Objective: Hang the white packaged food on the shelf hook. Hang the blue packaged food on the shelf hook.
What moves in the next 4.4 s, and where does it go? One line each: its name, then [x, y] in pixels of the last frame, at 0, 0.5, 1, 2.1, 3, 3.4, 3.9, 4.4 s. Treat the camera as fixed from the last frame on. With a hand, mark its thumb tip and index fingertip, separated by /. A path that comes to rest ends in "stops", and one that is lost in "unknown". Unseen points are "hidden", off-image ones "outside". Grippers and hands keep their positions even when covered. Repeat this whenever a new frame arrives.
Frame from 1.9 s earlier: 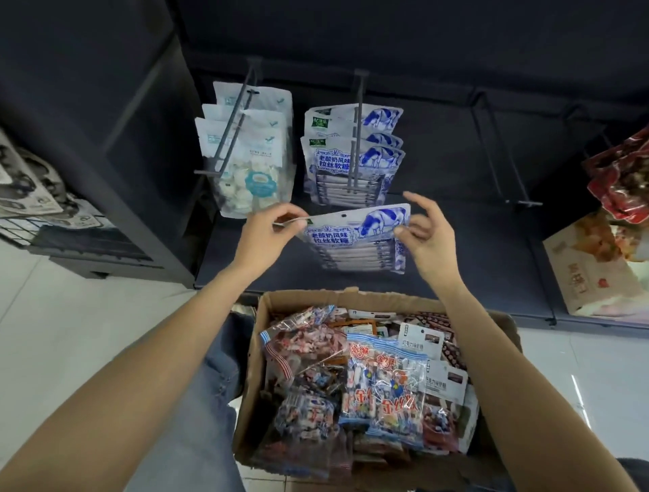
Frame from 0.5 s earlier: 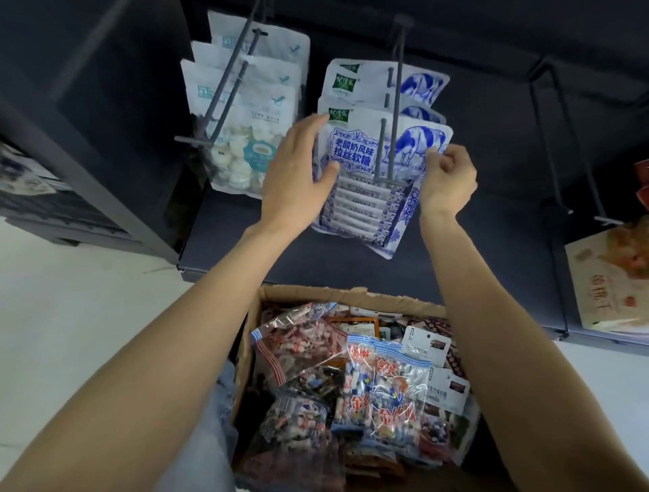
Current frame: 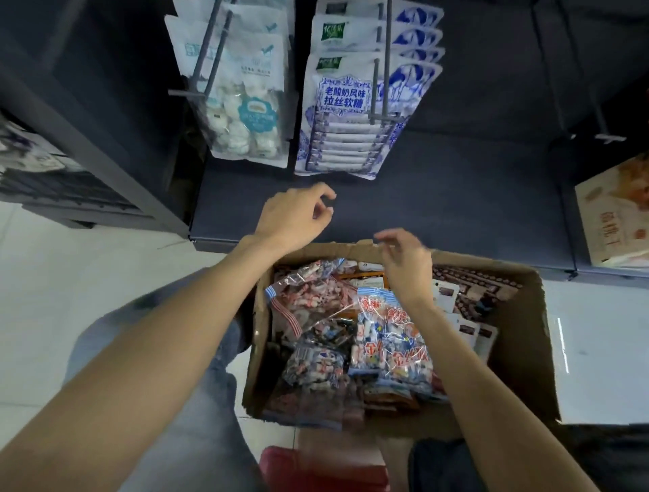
clear candy bag with blue stripes: [368, 333] [368, 333] [368, 333] [373, 363] [78, 217] [78, 69] [79, 196] hidden
clear candy bag with blue stripes: [406, 345] [406, 345] [411, 352] [420, 378] [440, 344] [155, 373] hidden hidden
left hand: [331, 204]/[334, 192] [281, 291]/[283, 269] [303, 280]/[309, 276] [391, 321]/[383, 305] outside [119, 13]/[101, 76] outside unknown
right hand: [383, 245]/[377, 236] [364, 319]/[362, 275] [405, 310]/[402, 297] [407, 329]/[396, 341] [384, 128]/[415, 167] [51, 218]/[160, 169] outside/[316, 66] unknown

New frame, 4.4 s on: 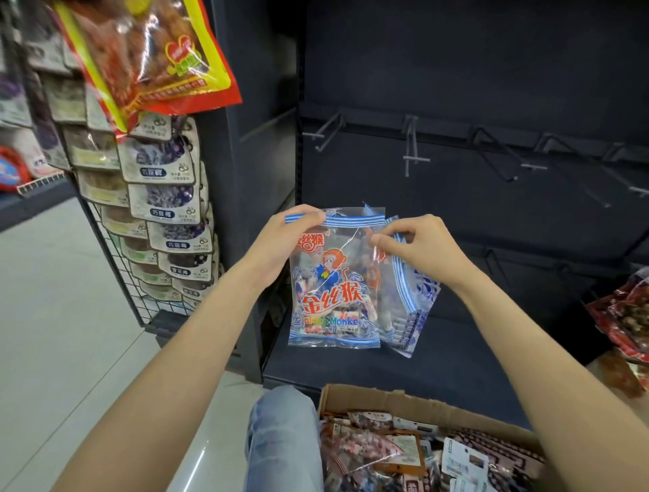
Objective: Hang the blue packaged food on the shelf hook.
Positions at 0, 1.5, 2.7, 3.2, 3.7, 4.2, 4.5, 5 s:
clear candy bag with blue stripes: [335, 279] [311, 192] [300, 193] [300, 191] [303, 189] [312, 186] [321, 176] [331, 142]
clear candy bag with blue stripes: [398, 284] [350, 211] [334, 204] [334, 201] [338, 199] [345, 198] [353, 191] [326, 218]
left hand: [324, 215]/[330, 220] [316, 143]/[315, 143] [314, 143]/[313, 161] [306, 140]/[308, 147] [310, 145]/[309, 149] [315, 147]/[312, 148] [321, 137]/[318, 139] [334, 192]/[324, 164]
right hand: [372, 237]/[376, 250] [351, 175]/[351, 175] [352, 157]/[350, 150] [349, 145]/[342, 145] [353, 142]/[347, 139] [358, 145]/[354, 142] [361, 149]/[358, 140] [318, 170]/[309, 166]

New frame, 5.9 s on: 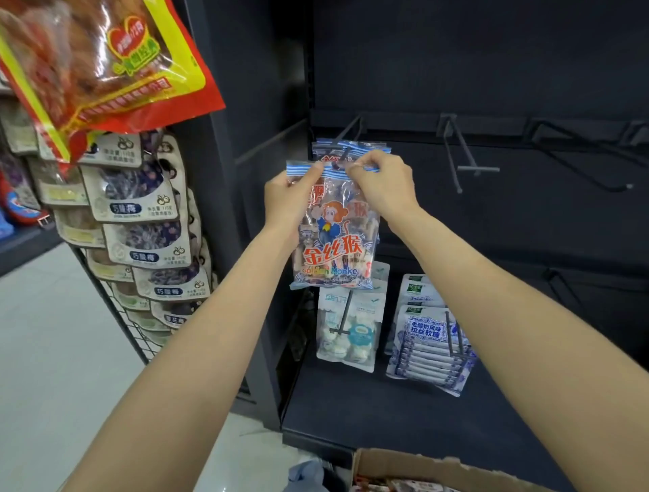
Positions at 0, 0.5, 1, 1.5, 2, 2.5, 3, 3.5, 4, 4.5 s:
clear candy bag with blue stripes: [335, 225] [350, 196] [355, 216] stops
clear candy bag with blue stripes: hidden hidden outside outside outside outside outside outside [476, 423] [362, 212]
clear candy bag with red stripes: hidden hidden hidden hidden hidden hidden outside outside [450, 454] [375, 284]
left hand: [320, 163]/[322, 170] [333, 152]/[323, 146] [372, 311]/[373, 289] [361, 487]/[346, 456] outside/[351, 479] outside/[352, 477] outside outside [436, 409]/[429, 390] [330, 212]/[344, 216]
right hand: [347, 160]/[351, 171] [376, 158]/[380, 139] [407, 332]/[396, 325] outside outside outside outside outside [498, 425]/[503, 414] [420, 238]/[406, 215]

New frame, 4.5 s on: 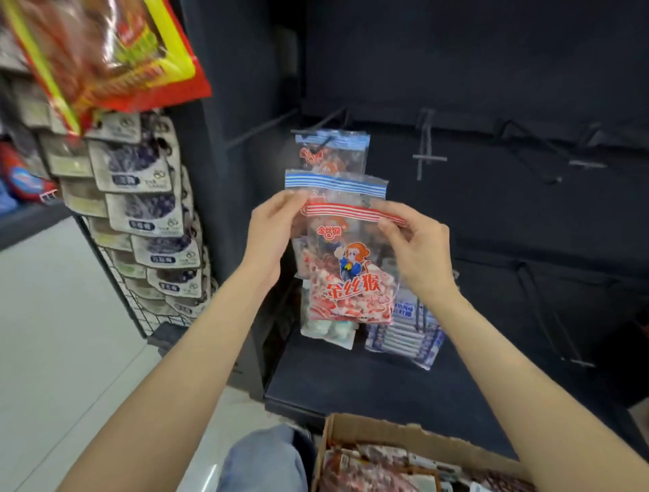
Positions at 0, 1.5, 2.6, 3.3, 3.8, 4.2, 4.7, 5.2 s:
clear candy bag with blue stripes: [333, 195] [325, 165] [331, 142] stops
clear candy bag with red stripes: [350, 264] [353, 219] [318, 218] [329, 195] [318, 233] hidden hidden hidden
clear candy bag with red stripes: [360, 473] [360, 473] [360, 473] [360, 473] [360, 473] [360, 473] [360, 473] [373, 444]
clear candy bag with red stripes: outside outside outside outside outside outside outside [381, 477]
left hand: [305, 194]/[317, 198] [303, 140]/[298, 148] [305, 171]/[297, 154] [315, 183]/[289, 166] [326, 418]/[325, 406] [315, 466]/[319, 447] [313, 465]/[320, 448] [365, 447]/[350, 403]
right hand: [382, 220]/[371, 200] [375, 181]/[360, 151] [333, 156]/[329, 152] [354, 195]/[365, 180] [394, 475]/[384, 461] outside outside [399, 463]/[400, 439]

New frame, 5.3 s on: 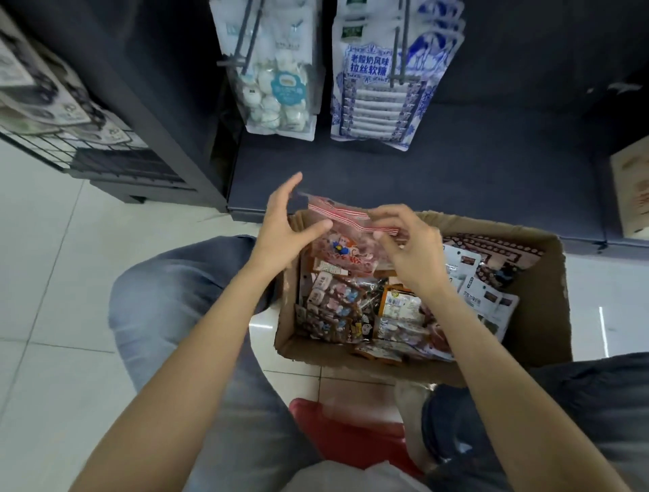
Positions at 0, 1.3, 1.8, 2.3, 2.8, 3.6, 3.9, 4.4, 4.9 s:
clear candy bag with red stripes: [340, 215] outside outside outside outside outside outside hidden hidden
clear candy bag with red stripes: [348, 249] outside outside outside outside outside outside outside outside
left hand: [331, 221]/[303, 174] outside outside outside outside outside outside outside [266, 42]/[269, 5]

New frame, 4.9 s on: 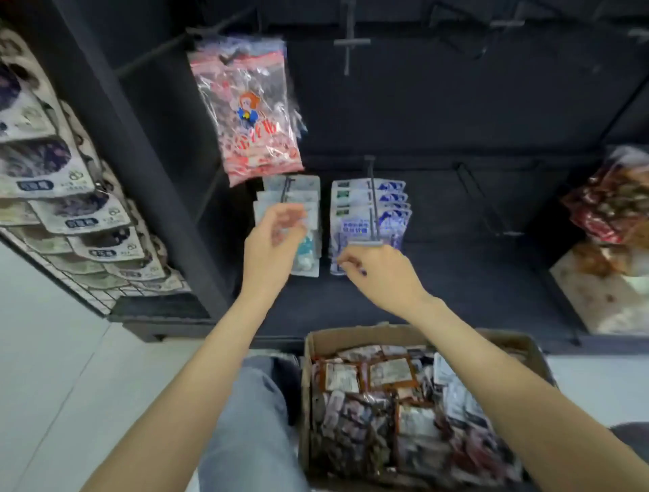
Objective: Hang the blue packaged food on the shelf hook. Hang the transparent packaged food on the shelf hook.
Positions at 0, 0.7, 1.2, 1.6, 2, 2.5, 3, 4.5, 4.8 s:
orange-edged stone candy pouches: [389, 372] [386, 360] [343, 361] [339, 365] [339, 365] [372, 353] [396, 360] [347, 122] [346, 85]
left hand: [303, 224]/[306, 210] [317, 353]/[302, 336] [301, 355]/[303, 333] [300, 357]/[303, 333] [305, 351]/[304, 333] [336, 351]/[311, 325] [379, 359]/[367, 343] [319, 146]/[273, 89] [323, 105]/[315, 68]
right hand: [347, 259]/[337, 259] [392, 388]/[375, 366] [363, 364]/[339, 346] [343, 399]/[337, 362] [349, 383]/[330, 365] [383, 345]/[385, 341] [427, 344]/[421, 336] [353, 146]/[361, 99] [356, 105]/[370, 59]

